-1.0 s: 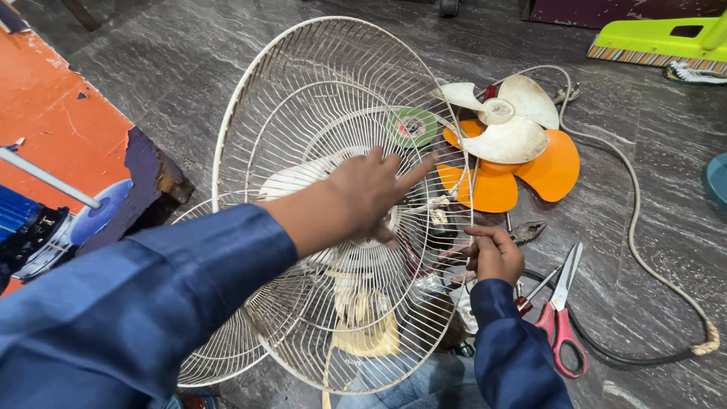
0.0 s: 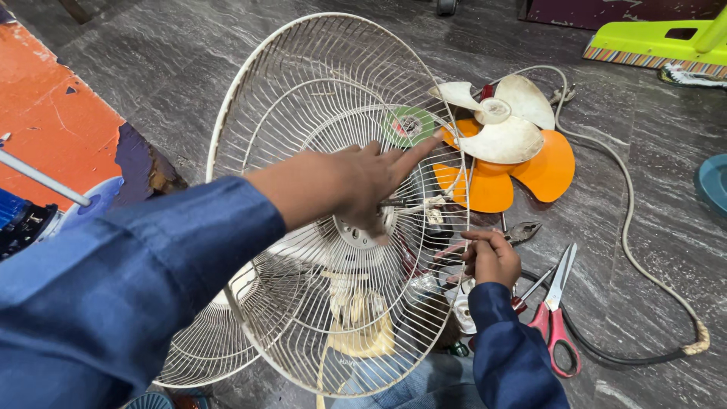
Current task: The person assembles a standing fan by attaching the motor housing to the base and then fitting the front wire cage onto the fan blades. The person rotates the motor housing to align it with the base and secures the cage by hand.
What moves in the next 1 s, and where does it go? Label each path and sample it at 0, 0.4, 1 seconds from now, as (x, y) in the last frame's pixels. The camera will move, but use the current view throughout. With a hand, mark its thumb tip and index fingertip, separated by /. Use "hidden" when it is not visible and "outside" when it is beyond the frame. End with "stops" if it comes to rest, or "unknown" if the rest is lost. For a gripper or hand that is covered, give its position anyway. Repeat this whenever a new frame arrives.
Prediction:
left hand: (383, 238)/(440, 137) (358, 232)/(426, 162) (350, 214)/(438, 183)
right hand: (478, 242)/(467, 234) (477, 243)/(466, 235) (462, 229)/(457, 217)

